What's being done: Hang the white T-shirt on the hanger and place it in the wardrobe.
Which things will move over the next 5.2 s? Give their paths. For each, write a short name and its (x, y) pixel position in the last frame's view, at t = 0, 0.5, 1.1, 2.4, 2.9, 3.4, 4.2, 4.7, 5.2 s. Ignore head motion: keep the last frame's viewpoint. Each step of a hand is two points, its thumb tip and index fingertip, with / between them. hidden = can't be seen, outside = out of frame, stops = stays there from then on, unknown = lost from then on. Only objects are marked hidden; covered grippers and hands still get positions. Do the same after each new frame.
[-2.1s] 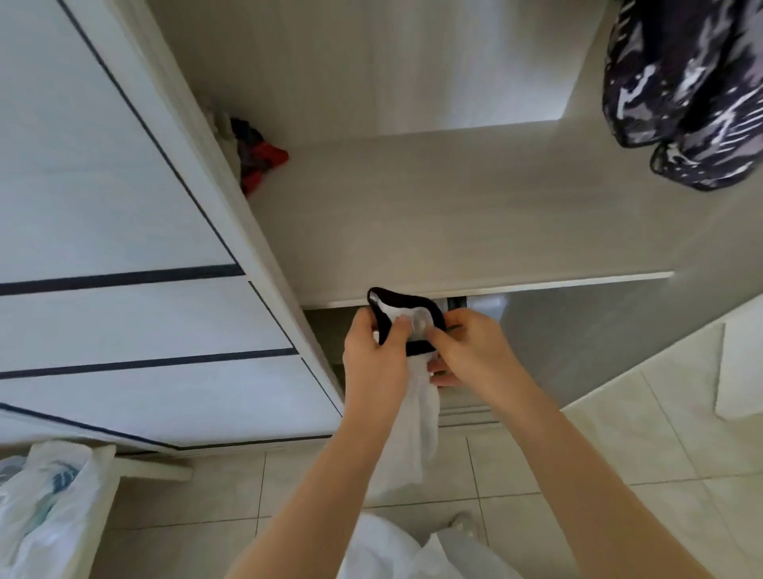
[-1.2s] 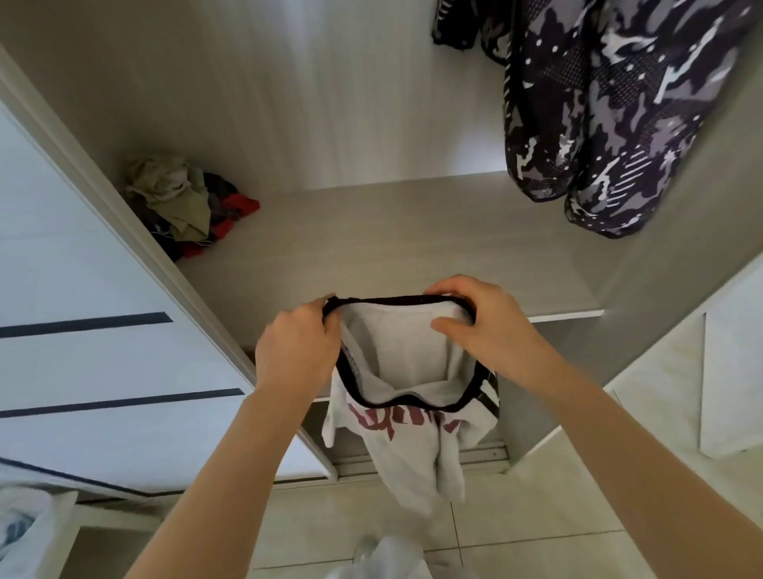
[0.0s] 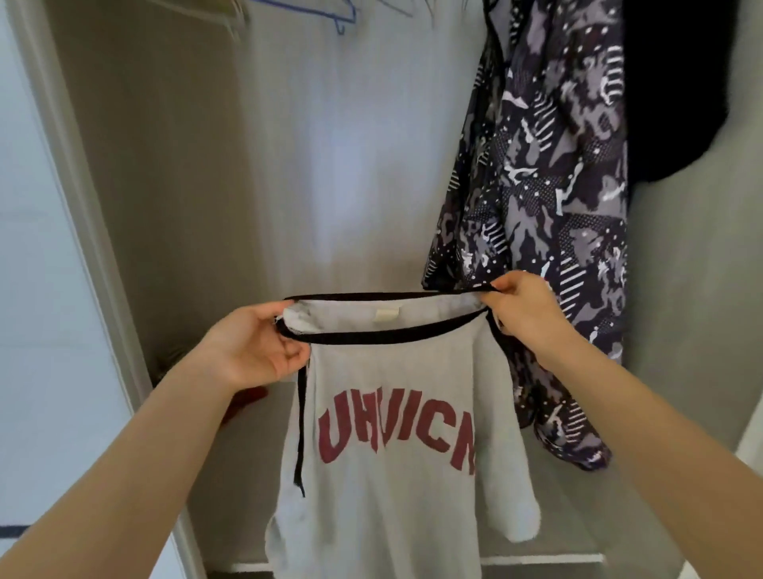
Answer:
white T-shirt with black trim and red letters: (396, 442) (384, 322) (372, 221) (354, 166) (350, 201) (358, 278) (284, 376) (312, 335) (335, 286)
pale pink wire hanger: hidden outside outside outside outside (514, 36) (417, 185) (371, 204) (385, 160)
left hand: (303, 309)/(307, 310) (333, 193)/(332, 205) (350, 53)/(330, 70) (358, 48)/(333, 56) (360, 77)/(341, 94) (339, 116)/(321, 129) (246, 208)/(220, 218) (318, 172)/(310, 188) (356, 130)/(346, 133)
right hand: (475, 290)/(485, 291) (463, 215)/(464, 212) (452, 68)/(467, 94) outside outside (507, 117)/(494, 99) (506, 190)/(497, 205) (430, 211)/(420, 227) (465, 189)/(459, 209)

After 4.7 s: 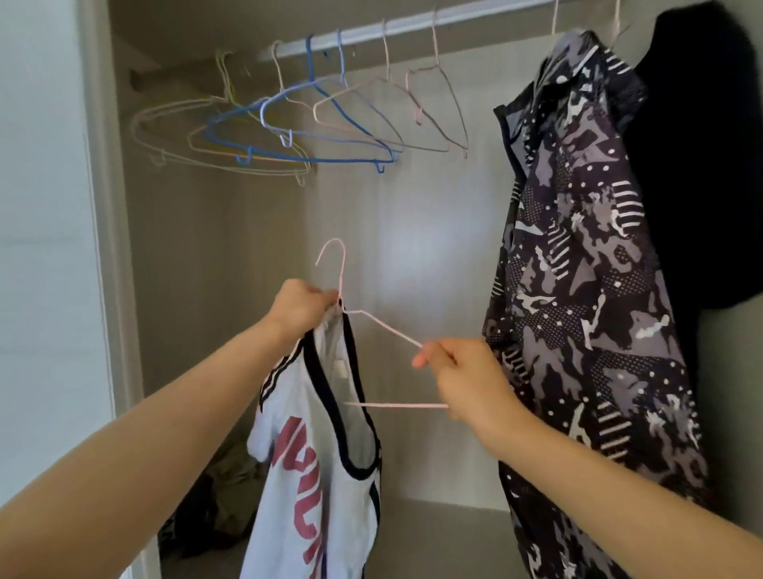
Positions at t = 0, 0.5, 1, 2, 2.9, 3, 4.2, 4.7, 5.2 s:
white T-shirt with black trim and red letters: (312, 466) (332, 417) (321, 399) (383, 362) (415, 333) (409, 340) (382, 328) (431, 322) (542, 298)
pale pink wire hanger: (364, 340) (382, 296) (383, 266) (379, 233) (418, 206) (413, 207) (363, 170) (411, 179) (492, 125)
left hand: (337, 298)/(325, 315) (362, 267)/(352, 271) (361, 225)/(355, 233) (362, 221)/(362, 230) (332, 213)/(338, 235) (358, 211)/(347, 242) (307, 187)/(317, 204) (378, 207)/(387, 219) (486, 193)/(500, 171)
right hand: (430, 344)/(414, 365) (466, 323)/(456, 347) (433, 350)/(438, 297) (434, 255)/(443, 266) (462, 188)/(470, 203) (456, 188)/(465, 203) (496, 225)/(470, 184) (473, 191)/(484, 213) (533, 125)/(543, 134)

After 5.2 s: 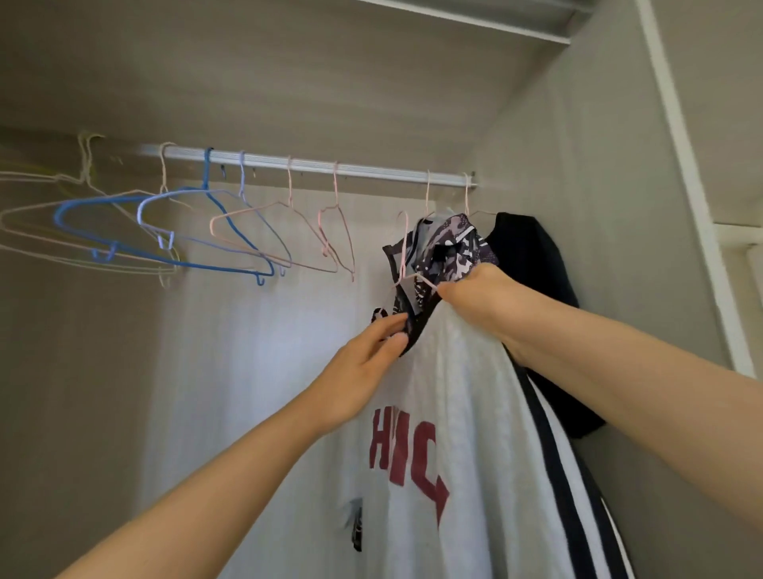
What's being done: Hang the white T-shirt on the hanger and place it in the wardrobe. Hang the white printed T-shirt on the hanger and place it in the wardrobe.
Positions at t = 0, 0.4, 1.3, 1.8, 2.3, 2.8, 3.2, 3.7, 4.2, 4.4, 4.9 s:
white T-shirt with black trim and red letters: (459, 448) (415, 422) (363, 370) (364, 399) (357, 416) (365, 467) (365, 467) hidden hidden hidden hidden
pale pink wire hanger: (409, 278) (385, 221) (377, 208) (373, 212) (373, 212) (373, 212) hidden hidden hidden hidden hidden
left hand: (401, 337)/(409, 314) (420, 333)/(395, 268) (364, 300)/(365, 305) (365, 323)/(366, 321) (350, 358)/(345, 346) (225, 368)/(230, 358) outside unknown
right hand: (439, 282)/(443, 287) (401, 222)/(397, 228) (376, 232)/(381, 227) (362, 281)/(371, 245) (354, 312)/(360, 273) (288, 370)/(288, 323) (146, 563)/(144, 483) unknown

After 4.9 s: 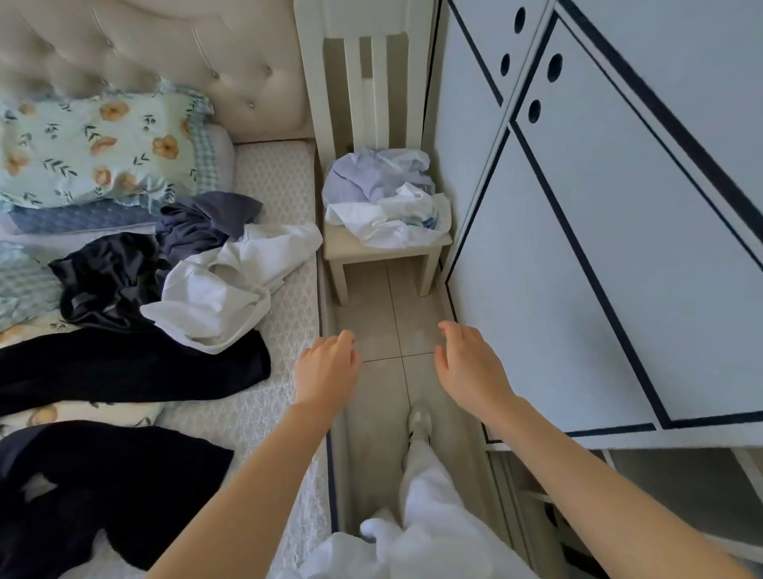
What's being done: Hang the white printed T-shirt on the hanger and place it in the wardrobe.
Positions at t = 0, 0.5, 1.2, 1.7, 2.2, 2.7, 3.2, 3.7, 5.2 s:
white printed T-shirt with tag: (391, 220) (391, 220) (391, 220) (391, 220) (394, 207) (397, 179) (390, 121) (387, 86) (419, 101)
left hand: (347, 346)/(349, 343) (364, 248)/(363, 252) (371, 203)/(370, 207) (388, 223)/(394, 223) (396, 220)/(400, 212) (393, 148)/(396, 150) (381, 39)/(386, 37) outside (433, 1)/(436, 4)
right hand: (441, 342)/(443, 319) (450, 235)/(449, 224) (443, 214)/(445, 219) (436, 225)/(437, 224) (421, 216)/(418, 232) (422, 164)/(418, 169) (422, 105)/(414, 95) (438, 46)/(432, 51) (508, 49)/(499, 39)

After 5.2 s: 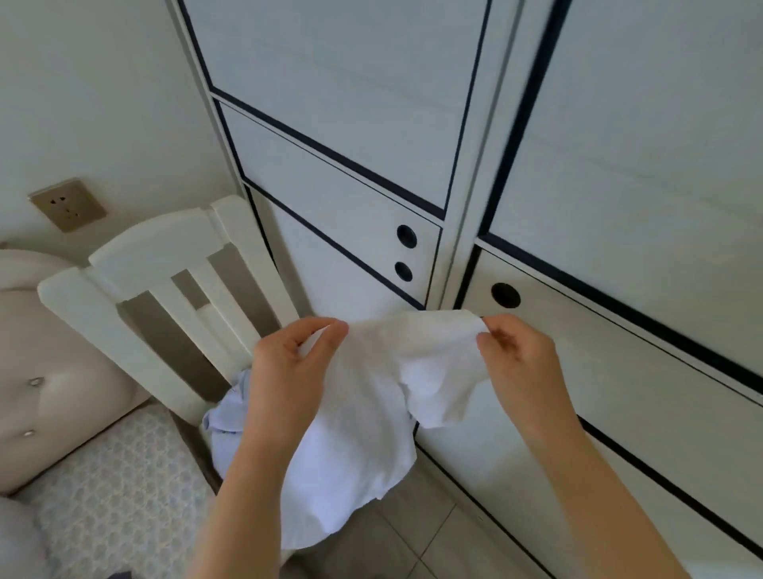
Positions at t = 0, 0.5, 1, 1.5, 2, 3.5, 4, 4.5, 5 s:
white printed T-shirt with tag: (364, 412) (480, 484) outside outside outside hidden hidden hidden hidden
left hand: (338, 323)/(350, 329) (529, 390)/(547, 401) outside outside outside unknown
right hand: (482, 336)/(466, 333) (643, 480)/(606, 416) outside outside outside unknown

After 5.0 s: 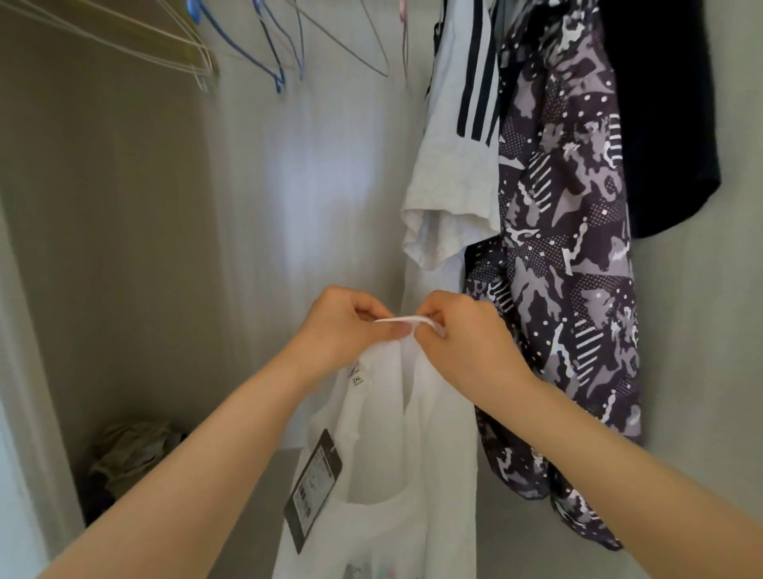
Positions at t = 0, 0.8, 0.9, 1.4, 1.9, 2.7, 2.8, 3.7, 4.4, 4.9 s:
white printed T-shirt with tag: (387, 466) (400, 392) (388, 392) (372, 364) (362, 330) (267, 256) (270, 251) (305, 206) (327, 290) (310, 379)
pink wire hanger with small hooks: (404, 30) (404, 30) (404, 30) (404, 30) (404, 30) (404, 30) (399, 0) outside (411, 76) (419, 183)
left hand: (411, 326)/(397, 330) (281, 315)/(275, 320) (277, 300)/(286, 295) (295, 249)/(309, 260) (290, 171)/(302, 187) (296, 135)/(273, 136) (299, 149)/(281, 152) (321, 137)/(317, 137) (325, 156)/(318, 167) (325, 249)/(319, 238)
right hand: (422, 318)/(414, 321) (461, 226)/(453, 234) (451, 253)/(450, 266) (494, 252)/(484, 247) (460, 229)/(451, 229) outside outside outside (466, 77)/(451, 71) (486, 176)/(504, 171)

